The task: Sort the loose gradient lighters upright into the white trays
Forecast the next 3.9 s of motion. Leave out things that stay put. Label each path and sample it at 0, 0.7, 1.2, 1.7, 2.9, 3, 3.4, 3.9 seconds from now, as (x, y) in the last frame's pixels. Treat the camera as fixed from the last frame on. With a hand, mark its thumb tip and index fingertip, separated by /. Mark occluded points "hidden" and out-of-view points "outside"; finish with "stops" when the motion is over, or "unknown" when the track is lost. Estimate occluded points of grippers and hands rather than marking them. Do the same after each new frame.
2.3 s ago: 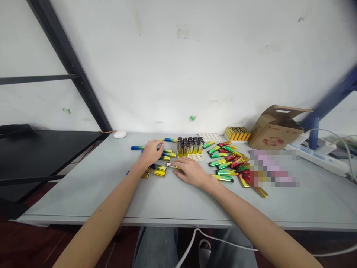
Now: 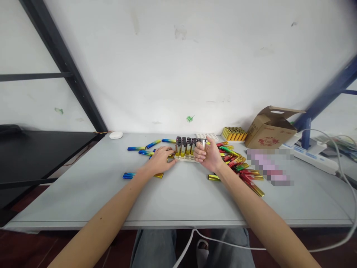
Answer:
silver-gold gradient lighter: (204, 145) (205, 145) (204, 147) (200, 148) (193, 149) stops
left hand: (177, 160)/(176, 154) (176, 158)/(176, 153) (176, 158)/(176, 154) (176, 158)/(176, 154) (176, 158)/(176, 156) (176, 157)/(175, 156) (165, 146)/(167, 145) (161, 144)/(162, 144)
right hand: (204, 136)/(205, 149) (205, 137)/(207, 150) (204, 138)/(206, 150) (199, 139)/(193, 144) (189, 153)/(187, 144) (187, 157)/(188, 141) (192, 160)/(193, 137) (181, 165)/(176, 151)

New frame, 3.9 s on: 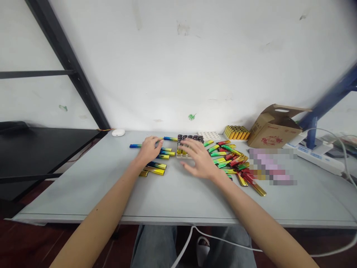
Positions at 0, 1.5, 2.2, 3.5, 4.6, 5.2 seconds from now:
silver-gold gradient lighter: hidden (207, 143) (215, 139) (214, 141) (200, 145) (199, 147)
left hand: (162, 141)/(163, 142) (170, 148)/(170, 147) stops
right hand: (183, 163)/(177, 148) (202, 139)/(199, 139) (217, 129)/(216, 140) (215, 133)/(214, 144) (200, 141)/(199, 138) (198, 148)/(197, 143)

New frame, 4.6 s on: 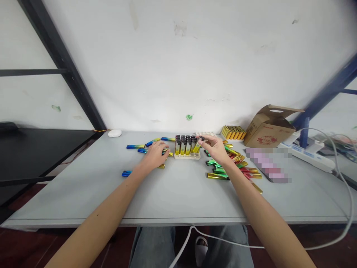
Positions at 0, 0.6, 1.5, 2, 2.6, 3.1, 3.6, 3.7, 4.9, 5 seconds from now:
right hand: (198, 142)/(197, 139) (195, 148)/(195, 144) (195, 147)/(194, 144) (226, 128)/(219, 135) (237, 127)/(231, 134) (207, 140)/(205, 145) (208, 141)/(204, 144) (211, 142)/(208, 140) (207, 139)/(207, 134) (207, 139)/(207, 135)

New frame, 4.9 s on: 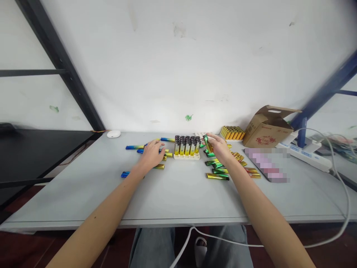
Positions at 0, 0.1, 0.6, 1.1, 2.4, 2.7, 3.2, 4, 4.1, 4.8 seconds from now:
green-gold gradient lighter: (208, 144) (208, 143) (221, 136) (210, 143) (205, 143) (206, 144) (198, 148) stops
left hand: (164, 148)/(165, 147) (164, 148)/(165, 147) (165, 149)/(166, 147) (167, 150)/(167, 148) (176, 160)/(174, 151) (177, 161)/(175, 153) (175, 159)/(174, 153) (174, 157)/(173, 153) stops
right hand: (207, 139)/(206, 134) (206, 139)/(207, 135) (222, 129)/(218, 130) (208, 135)/(210, 146) (206, 137)/(204, 147) (206, 137)/(203, 142) (199, 144)/(197, 142) (209, 144)/(206, 139) (206, 147)/(203, 141) (204, 151)/(202, 146)

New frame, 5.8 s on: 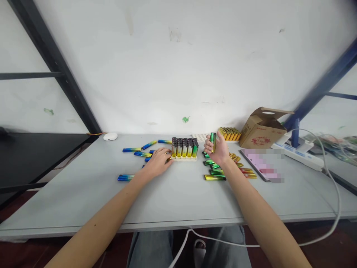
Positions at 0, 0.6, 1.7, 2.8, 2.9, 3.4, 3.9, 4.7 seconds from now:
green-gold gradient lighter: (213, 142) (215, 141) (189, 149) (178, 153) stops
left hand: (173, 160)/(173, 162) (174, 161)/(175, 163) (170, 152)/(169, 153) (170, 155)/(170, 153) (170, 155)/(170, 153) (173, 159)/(172, 155) (173, 159)/(173, 156) (161, 148)/(164, 150)
right hand: (215, 129)/(211, 138) (217, 131)/(217, 144) (189, 146)/(186, 147) (181, 155)/(177, 147) (181, 157)/(177, 146) (194, 162)/(201, 142) (192, 159)/(199, 145) (205, 150)/(203, 148)

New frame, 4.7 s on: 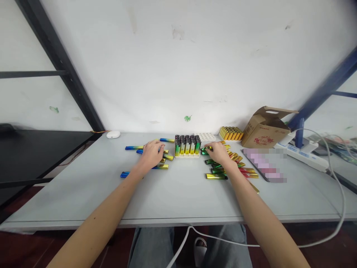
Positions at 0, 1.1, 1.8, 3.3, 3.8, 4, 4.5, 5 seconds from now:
green-gold gradient lighter: (208, 148) (210, 139) (201, 149) (202, 147) (199, 149) (193, 152) (189, 148) (183, 149)
left hand: (163, 147)/(166, 148) (178, 161)/(173, 158) stops
right hand: (207, 149)/(204, 147) (209, 135)/(208, 136) (200, 136)/(197, 144) (202, 139)/(203, 151) (197, 140)/(195, 144) (192, 143)/(188, 147) (188, 149)/(189, 146) (187, 151)/(182, 143)

